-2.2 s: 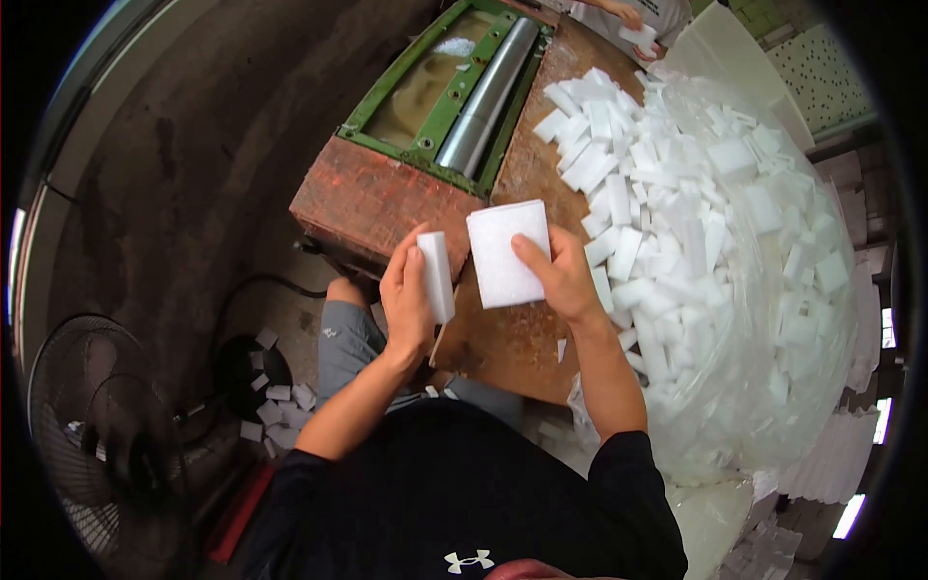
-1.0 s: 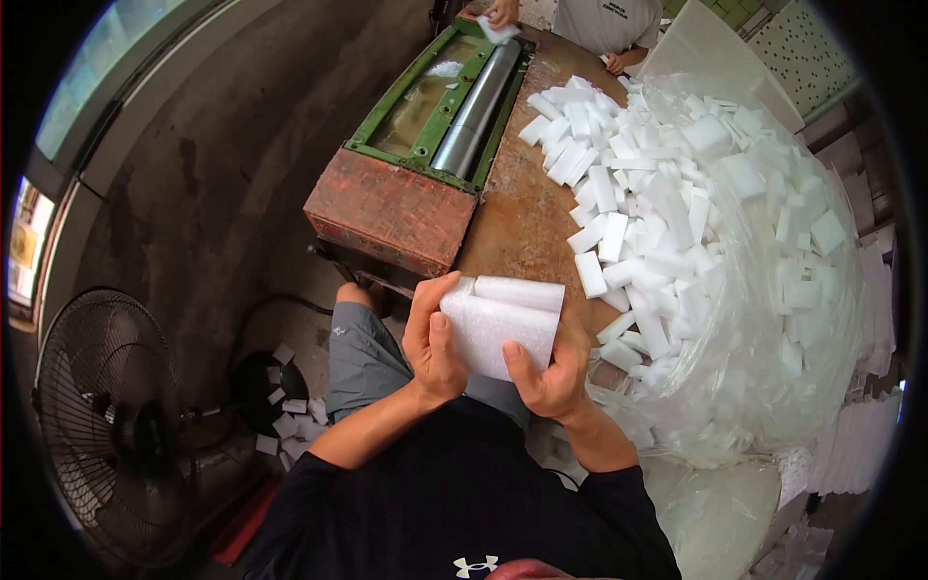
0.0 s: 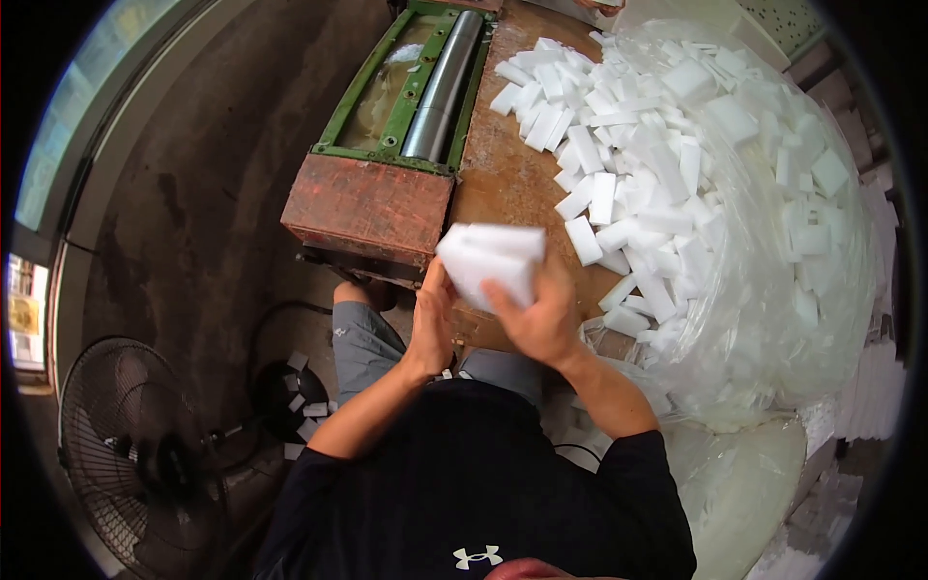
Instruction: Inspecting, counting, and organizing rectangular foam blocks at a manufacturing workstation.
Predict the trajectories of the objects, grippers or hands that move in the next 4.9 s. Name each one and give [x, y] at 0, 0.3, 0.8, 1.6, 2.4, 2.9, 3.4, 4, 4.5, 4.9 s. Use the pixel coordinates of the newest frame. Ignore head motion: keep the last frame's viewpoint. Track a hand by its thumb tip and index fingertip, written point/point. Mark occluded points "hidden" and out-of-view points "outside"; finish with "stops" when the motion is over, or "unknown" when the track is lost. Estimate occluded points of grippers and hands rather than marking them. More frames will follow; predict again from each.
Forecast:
pair of square white foam blocks: [497, 264] [503, 273] [757, 363] hidden hidden hidden hidden hidden hidden hidden
narrow white foam strip: [451, 258] [462, 273] [732, 351] hidden hidden hidden hidden hidden hidden hidden
narrow white foam strip: [583, 241] [583, 241] [583, 241] [526, 256] [491, 271] [490, 267] [488, 266] [446, 251] [430, 275] [429, 281]
pair of square white foam blocks: hidden hidden hidden [837, 243] [526, 223] [493, 160] [450, 134] [432, 133] [476, 262] [509, 261]
left hand: [422, 300]/[444, 236] [427, 308]/[445, 229] [566, 254]/[558, 198] [503, 280]/[533, 264] [487, 292]/[489, 262] [502, 284]/[507, 248] [506, 281]/[501, 250] [446, 256]/[441, 234] [401, 249]/[418, 233] [394, 259]/[410, 253]
right hand: [489, 286]/[497, 256] [504, 256]/[502, 241] [781, 394]/[786, 364] [825, 244]/[845, 252] [538, 234]/[538, 210] [485, 172]/[492, 157] [448, 143]/[449, 130] [423, 124]/[428, 128] [472, 247]/[475, 249] [513, 247]/[511, 245]

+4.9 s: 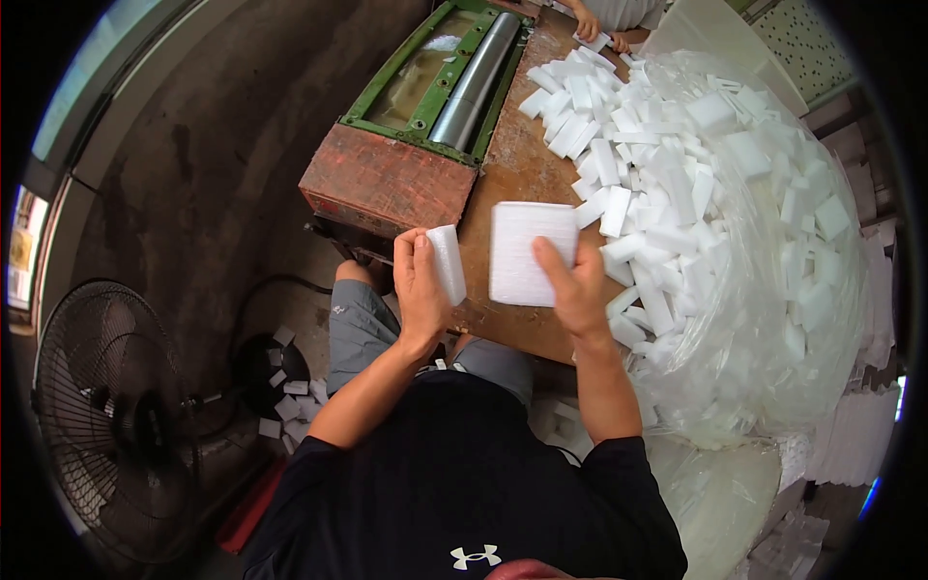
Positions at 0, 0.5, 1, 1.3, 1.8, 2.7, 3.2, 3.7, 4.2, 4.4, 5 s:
pair of square white foam blocks: [532, 254] [732, 354] [686, 371] [662, 325] [539, 214] [510, 262] [511, 284] [482, 304] [529, 282] [669, 358] hidden
narrow white foam strip: hidden [624, 266] [621, 269] [525, 262] [454, 214] [459, 248] [459, 262] [447, 293] [523, 251] [651, 336] hidden
narrow white foam strip: hidden hidden hidden hidden hidden [568, 229] [568, 229] [568, 229] [568, 229] [568, 229] [555, 249]
left hand: [417, 238]/[431, 234] [345, 347]/[330, 323] [605, 269]/[595, 245] [498, 283]/[494, 254] [442, 204]/[452, 184] [445, 250]/[450, 211] [443, 282]/[452, 230] [392, 308]/[450, 227] [478, 279]/[495, 240] [542, 273]/[554, 233] [540, 254]/[569, 225]
right hand: [540, 241]/[534, 240] [752, 369]/[749, 339] [707, 386]/[706, 352] [679, 330]/[678, 307] [539, 200]/[538, 201] [509, 256]/[513, 244] [501, 300]/[517, 270] [476, 346]/[479, 310] [519, 315]/[541, 275] [665, 371]/[720, 346] [778, 293]/[799, 277]

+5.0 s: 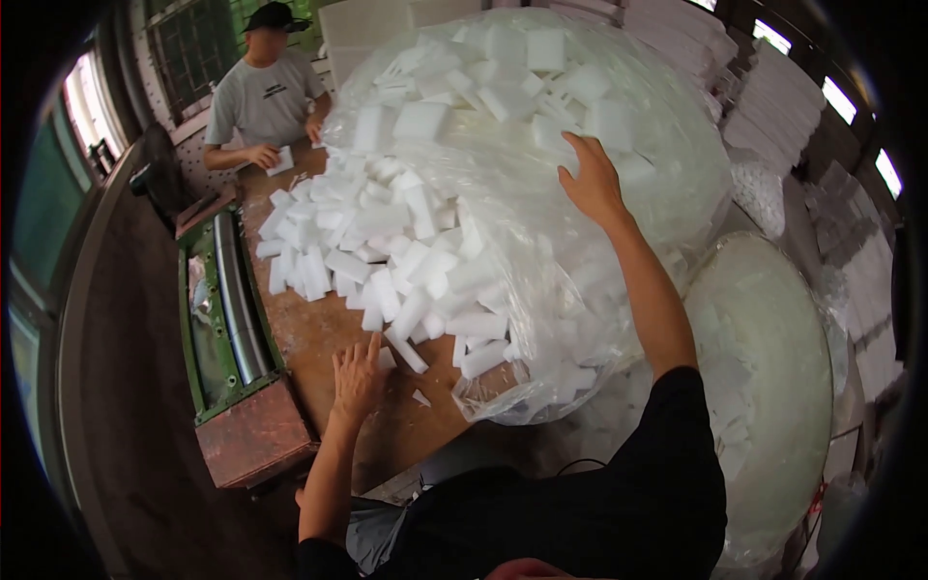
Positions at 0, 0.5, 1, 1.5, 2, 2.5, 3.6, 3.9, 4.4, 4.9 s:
narrow white foam strip: [383, 358] [355, 426] [367, 424] [368, 424] [368, 424] [322, 439] [305, 466] [288, 479] [302, 461] [393, 420]
pair of square white foam blocks: [557, 139] [508, 120] [329, 358] [291, 333] [255, 339] [238, 357] [325, 441] [325, 469] [339, 455] [426, 406]
left hand: [380, 371]/[373, 333] [365, 428]/[343, 404] [385, 431]/[367, 409] [388, 431]/[368, 410] [388, 428]/[367, 408] [327, 439]/[310, 429] [287, 459]/[286, 449] [289, 510]/[281, 452] [293, 478]/[301, 430] [391, 444]/[374, 384]
right hand: [567, 166]/[567, 130] [511, 136]/[521, 95] [338, 364]/[319, 350] [294, 345]/[293, 329] [255, 350]/[256, 336] [225, 353]/[233, 352] [307, 432]/[314, 424] [336, 485]/[325, 460] [349, 471]/[334, 449] [432, 388]/[427, 360]

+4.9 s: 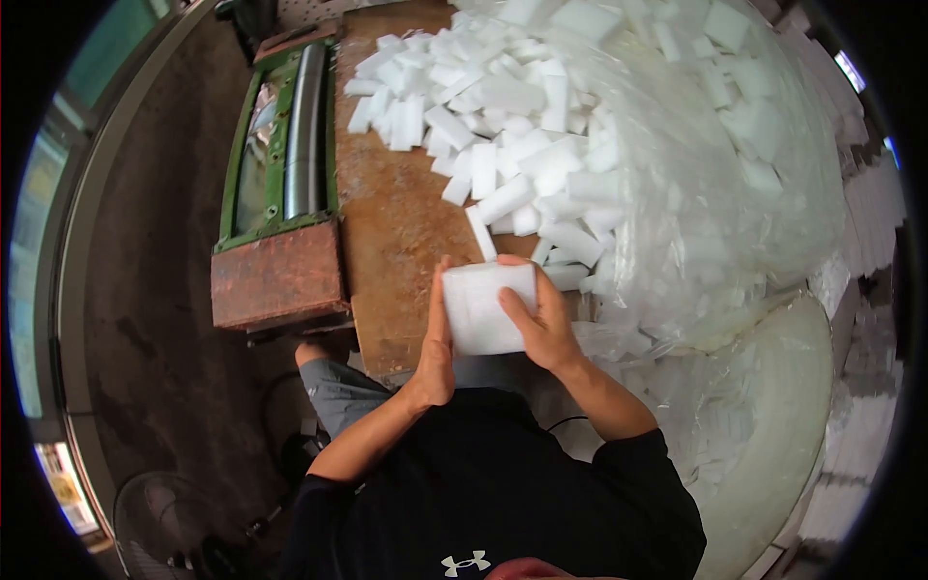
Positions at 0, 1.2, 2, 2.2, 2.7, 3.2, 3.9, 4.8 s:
narrow white foam strip: [480, 232] [433, 269] [430, 298] [431, 298] [423, 294] [415, 294] [310, 310] [326, 345]
pair of square white foam blocks: hidden [711, 101] [379, 250] [380, 250] [356, 202] [319, 179] [347, 259] [372, 323]
left hand: [444, 337]/[441, 262] [417, 293]/[424, 249] [432, 311]/[414, 283] [437, 308]/[418, 281] [435, 309]/[418, 279] [433, 304]/[416, 273] [290, 301]/[293, 277] [310, 338]/[310, 306]
right hand: [505, 290]/[508, 257] [705, 119]/[729, 104] [388, 264]/[376, 234] [390, 268]/[378, 239] [354, 217]/[357, 197] [316, 188]/[314, 177] [328, 239]/[338, 240] [357, 324]/[363, 300]

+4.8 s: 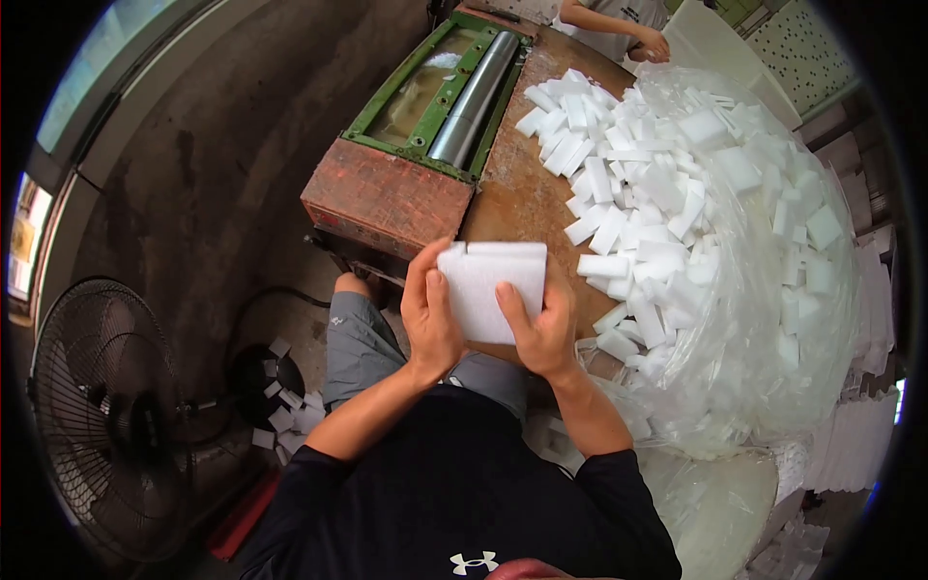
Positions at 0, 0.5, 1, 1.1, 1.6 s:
narrow white foam strip: [451, 284] [443, 300] [441, 340] [453, 327] [712, 567]
pair of square white foam blocks: [500, 291] [497, 312] [484, 352] [491, 341] [737, 568]
left hand: [431, 269]/[442, 243] [428, 314]/[438, 266] [406, 380]/[455, 290] [426, 352]/[475, 277] [612, 310]/[632, 263]
right hand: [497, 284]/[504, 268] [482, 332]/[502, 301] [470, 389]/[477, 359] [486, 373]/[496, 346] [733, 550]/[761, 511]

